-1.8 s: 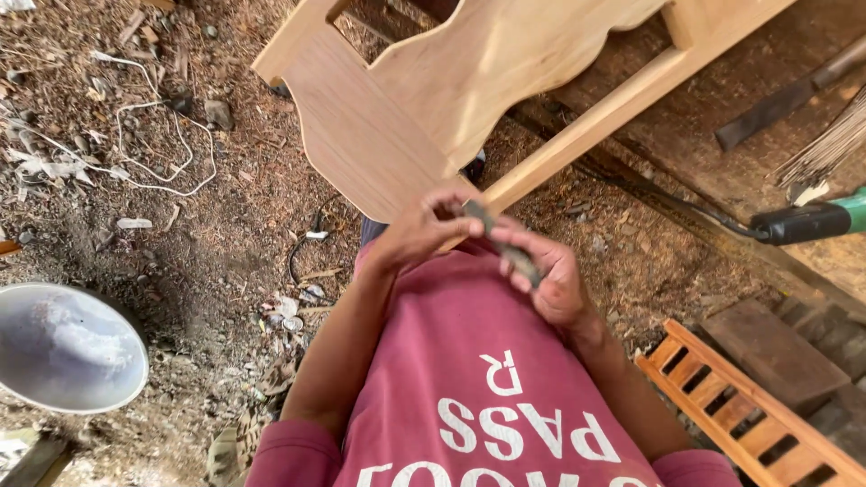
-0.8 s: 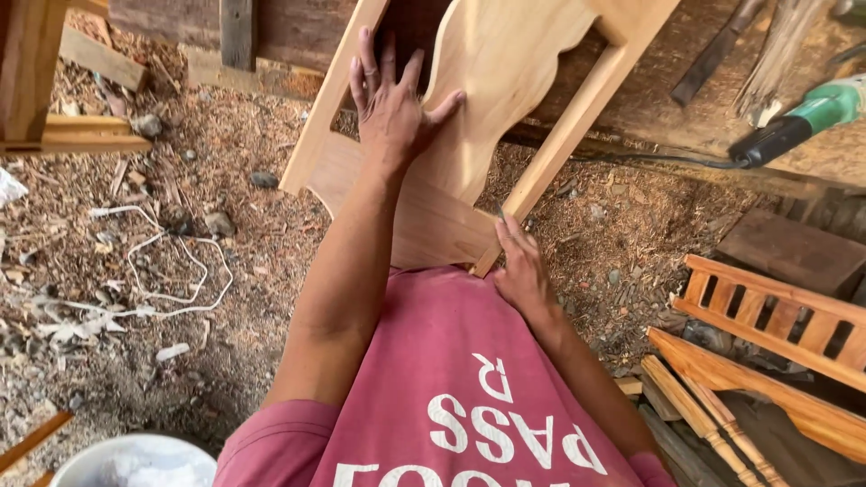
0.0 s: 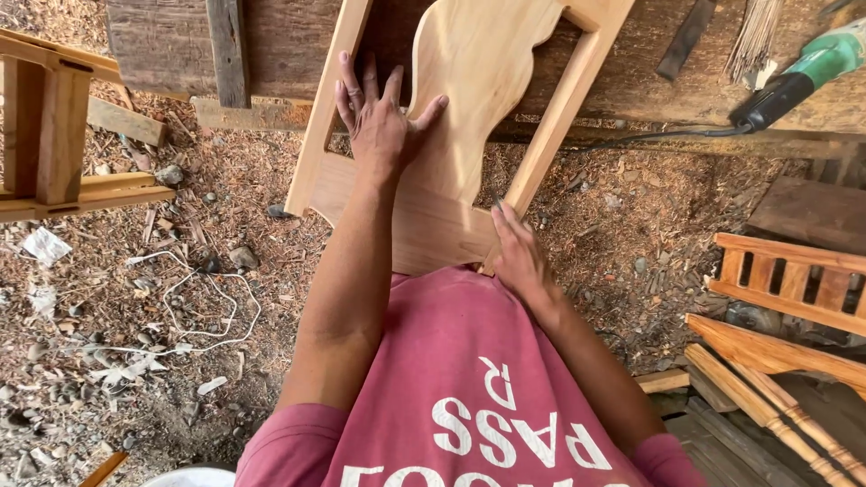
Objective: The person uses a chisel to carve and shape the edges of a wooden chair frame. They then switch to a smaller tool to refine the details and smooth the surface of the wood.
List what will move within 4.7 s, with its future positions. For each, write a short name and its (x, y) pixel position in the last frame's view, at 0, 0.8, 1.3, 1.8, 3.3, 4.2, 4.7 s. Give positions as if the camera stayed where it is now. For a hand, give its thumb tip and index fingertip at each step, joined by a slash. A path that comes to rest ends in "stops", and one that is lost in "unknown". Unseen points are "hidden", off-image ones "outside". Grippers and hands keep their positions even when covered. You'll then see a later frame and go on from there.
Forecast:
right hand: (513, 251)/(496, 206) (519, 251)/(499, 206) (533, 258)/(505, 210) (512, 237)/(491, 204) (516, 253)/(492, 213) (504, 257)/(495, 205) (510, 257)/(504, 212)

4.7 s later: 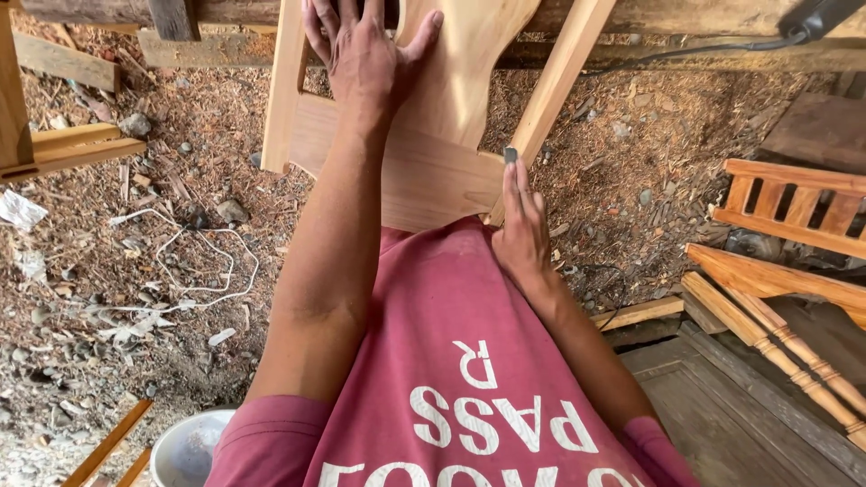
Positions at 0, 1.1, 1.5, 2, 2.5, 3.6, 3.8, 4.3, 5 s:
folded grey sandpaper: (510, 157) (500, 152) (494, 162) (569, 154) (484, 149) (488, 140) (483, 148) (493, 139) (476, 154)
left hand: (440, 17)/outside (436, 9)/outside (442, 6)/outside (430, 20)/outside outside stops
right hand: (520, 208)/(513, 158) (506, 197)/(483, 154) (489, 189)/(488, 137) (554, 203)/(572, 137) (466, 198)/(496, 135) (452, 180)/(492, 139) (441, 191)/(486, 153) (467, 177)/(495, 137) (462, 187)/(483, 143)

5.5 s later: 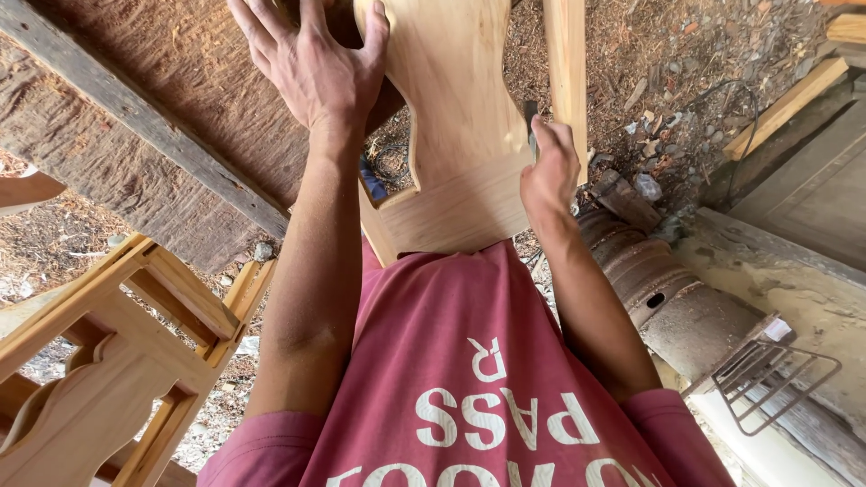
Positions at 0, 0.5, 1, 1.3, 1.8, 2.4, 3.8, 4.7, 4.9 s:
right hand: (540, 165)/(534, 121) (538, 176)/(538, 131) (539, 175)/(533, 123) (535, 174)/(534, 121) (538, 167)/(531, 118) (538, 158)/(529, 116) (543, 158)/(534, 129) (555, 171)/(531, 142) (549, 162)/(526, 132)

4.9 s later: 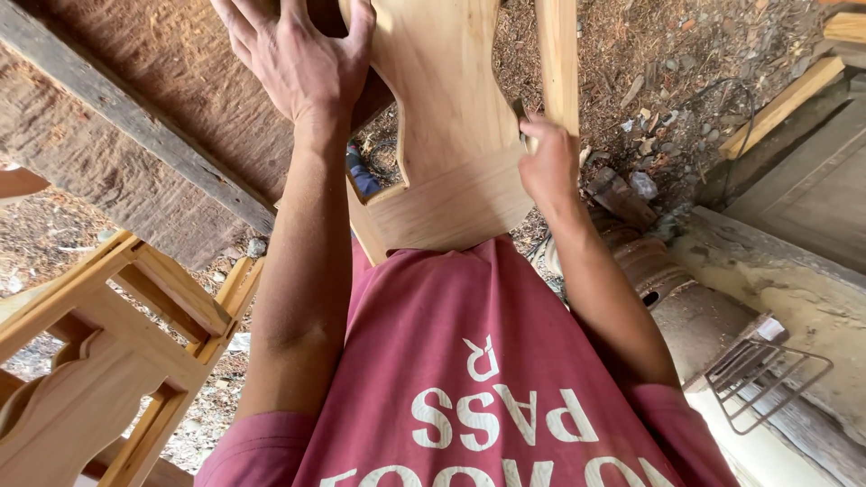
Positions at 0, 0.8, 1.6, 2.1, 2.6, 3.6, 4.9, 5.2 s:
folded grey sandpaper: (522, 122) (539, 229) (540, 122) (541, 131) (543, 118) (530, 139) (534, 133) (536, 126)
left hand: (362, 3)/outside (549, 244)/(555, 203) (541, 139)/(533, 127) (538, 141)/(535, 139) (539, 135)/(535, 130) (529, 157)/(526, 143) (522, 154)/(526, 143) (528, 143)/(531, 134)
right hand: (543, 160)/(519, 129) (553, 236)/(537, 211) (588, 164)/(581, 103) (591, 150)/(598, 73) stops

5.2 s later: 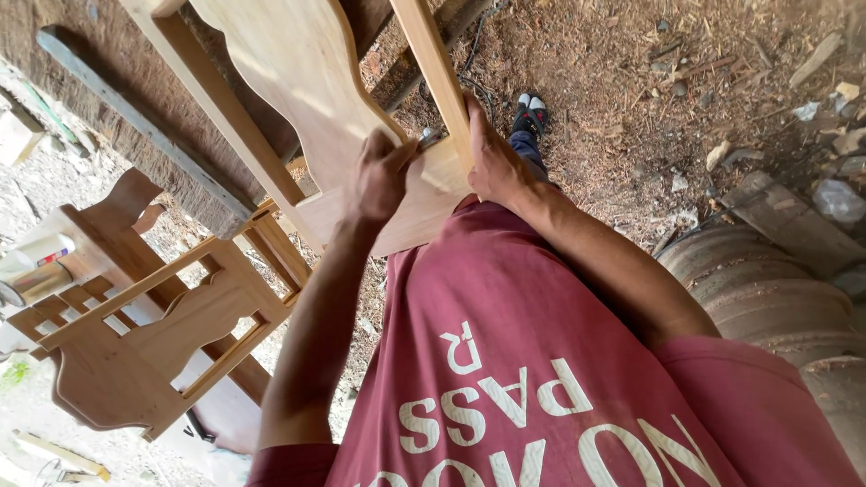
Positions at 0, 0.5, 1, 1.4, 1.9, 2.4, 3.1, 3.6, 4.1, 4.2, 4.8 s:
folded grey sandpaper: (422, 141) (423, 143) (422, 145) (422, 146) (422, 147) (412, 137) (438, 140) (456, 141) (423, 130) stops
left hand: (411, 158)/(416, 149) (415, 156)/(418, 147) (415, 154)/(423, 150) (416, 160)/(417, 152) (415, 166)/(419, 163) (407, 146)/(413, 136) (440, 144)/(459, 142) (448, 133)/(449, 122) (444, 142)/(430, 127) (439, 134)/(425, 122) (445, 135)/(419, 123)
right hand: (480, 162)/(465, 88) (482, 160)/(465, 89) (483, 158)/(466, 90) (481, 161)/(466, 93) (479, 165)/(468, 91) (492, 172)/(470, 99) (489, 175)/(465, 98) (510, 152)/(484, 73) outside outside outside

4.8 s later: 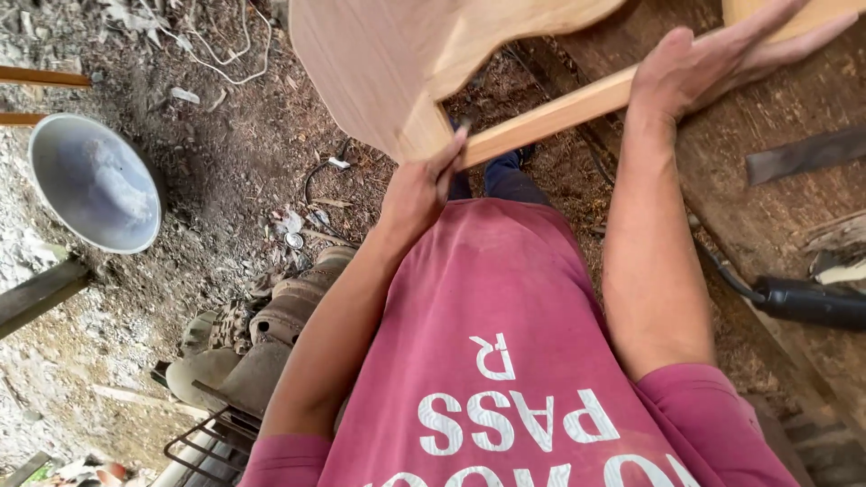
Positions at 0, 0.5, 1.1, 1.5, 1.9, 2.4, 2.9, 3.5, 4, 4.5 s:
folded grey sandpaper: (463, 129) (462, 135) (471, 133) (462, 141) (466, 129) (470, 116) (465, 128) (466, 118) (451, 154) (467, 134)
left hand: (457, 159)/(466, 122) (446, 168)/(464, 133) (461, 157)/(471, 133) (452, 156)/(463, 139) (458, 158)/(461, 173) (470, 126)/(476, 112) (472, 160)/(471, 135) (468, 135)/(474, 113) (419, 182)/(456, 150) (438, 165)/(467, 133)
right hand: (706, 31)/outside (696, 55)/outside (694, 52)/outside (695, 56)/outside (689, 52)/outside (693, 52)/outside (688, 53)/outside (683, 60)/outside (692, 51)/outside (679, 47)/(749, 8)

